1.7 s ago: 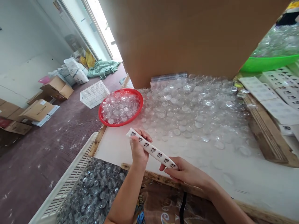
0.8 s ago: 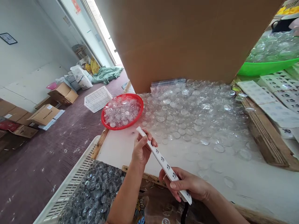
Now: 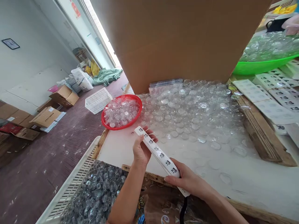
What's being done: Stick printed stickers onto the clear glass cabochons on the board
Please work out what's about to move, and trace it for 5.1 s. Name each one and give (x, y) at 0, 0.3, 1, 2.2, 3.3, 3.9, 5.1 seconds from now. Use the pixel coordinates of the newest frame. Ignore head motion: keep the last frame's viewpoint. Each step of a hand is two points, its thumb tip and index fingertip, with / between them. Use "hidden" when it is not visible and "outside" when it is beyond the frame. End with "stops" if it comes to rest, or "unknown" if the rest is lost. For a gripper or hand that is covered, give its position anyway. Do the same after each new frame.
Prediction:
white strip of printed stickers: (161, 157) (159, 148) (169, 162) (177, 165) (170, 164) (174, 170) (167, 162)
left hand: (144, 134)/(146, 128) (144, 134)/(147, 131) (154, 140)/(154, 137) (158, 141)/(160, 138) (158, 140)/(158, 145) (163, 143)/(162, 147) (166, 150)/(167, 150)
right hand: (165, 178)/(162, 167) (169, 172)/(168, 165) (171, 156)/(166, 151) (177, 157)/(169, 149) (171, 155)/(167, 144) (178, 137)/(169, 136) (198, 120)/(190, 120)

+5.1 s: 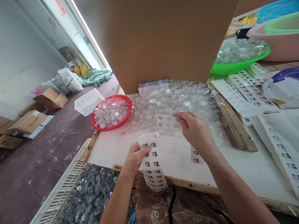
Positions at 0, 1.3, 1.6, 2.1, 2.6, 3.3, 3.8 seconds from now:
white strip of printed stickers: (153, 159) (159, 168) (162, 168) (168, 168) (161, 168) (151, 165) (150, 164)
small printed sticker: hidden hidden hidden hidden (166, 148) (192, 135) (196, 142)
left hand: (152, 147)/(154, 147) (149, 158)/(152, 154) (150, 160)/(154, 156) (165, 164)/(166, 166) (159, 164)/(162, 164) (148, 159)/(150, 159) (149, 159)/(150, 159)
right hand: (179, 117)/(173, 117) (160, 142)/(156, 136) (162, 141)/(159, 140) (168, 145)/(164, 147) (167, 144)/(170, 146) (192, 134)/(193, 138) (196, 144)/(197, 142)

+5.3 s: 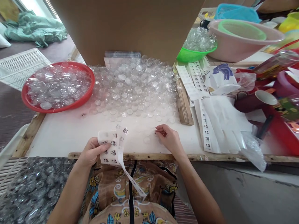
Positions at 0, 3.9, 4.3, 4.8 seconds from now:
white strip of printed stickers: (114, 149) (107, 145) (110, 146) (119, 145)
small printed sticker: (156, 131) (162, 130) (163, 131) (164, 132)
left hand: (110, 146)/(112, 145) (106, 141)/(106, 139) (107, 142)/(109, 141) (118, 142)/(120, 142)
right hand: (158, 132)/(156, 129) (165, 128)/(161, 125) (166, 129)/(163, 128) (151, 130)/(149, 127)

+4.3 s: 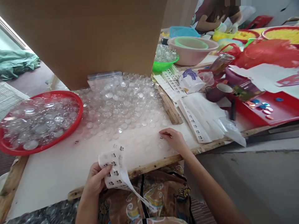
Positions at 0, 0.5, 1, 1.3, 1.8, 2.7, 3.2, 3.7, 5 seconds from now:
white strip of printed stickers: (116, 169) (125, 165) (137, 164) (142, 163) (144, 162) (136, 163) (131, 155) (137, 163) (144, 163)
left hand: (112, 165)/(113, 164) (123, 162)/(125, 162) (133, 155)/(133, 159) (140, 155)/(137, 161) (141, 157)/(137, 163) (136, 157)/(133, 160) unknown
right hand: (164, 134)/(160, 134) (152, 140)/(149, 137) (140, 147)/(137, 143) (142, 146)/(138, 143) (147, 146)/(141, 146) (138, 153)/(135, 155) (133, 155)/(129, 152) (138, 155)/(134, 155) (151, 144)/(147, 144)

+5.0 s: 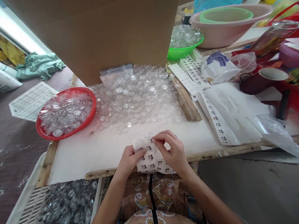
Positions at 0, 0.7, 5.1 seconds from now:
white strip of printed stickers: (149, 158) (151, 158) (141, 153)
left hand: (147, 150)/(147, 153) (149, 153)/(149, 156) (148, 166)/(149, 162)

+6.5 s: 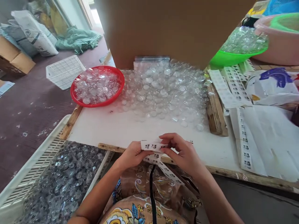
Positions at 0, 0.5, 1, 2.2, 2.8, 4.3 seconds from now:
left hand: (152, 152)/(156, 153) (149, 151)/(158, 152) (151, 150)/(156, 151) (151, 150)/(153, 148) (153, 154)/(156, 153) (156, 153)/(159, 152)
right hand: (163, 147)/(160, 139) (166, 150)/(167, 144) (170, 145)/(169, 141) (167, 139)/(166, 136) (171, 148)/(167, 141) (170, 139)/(167, 138)

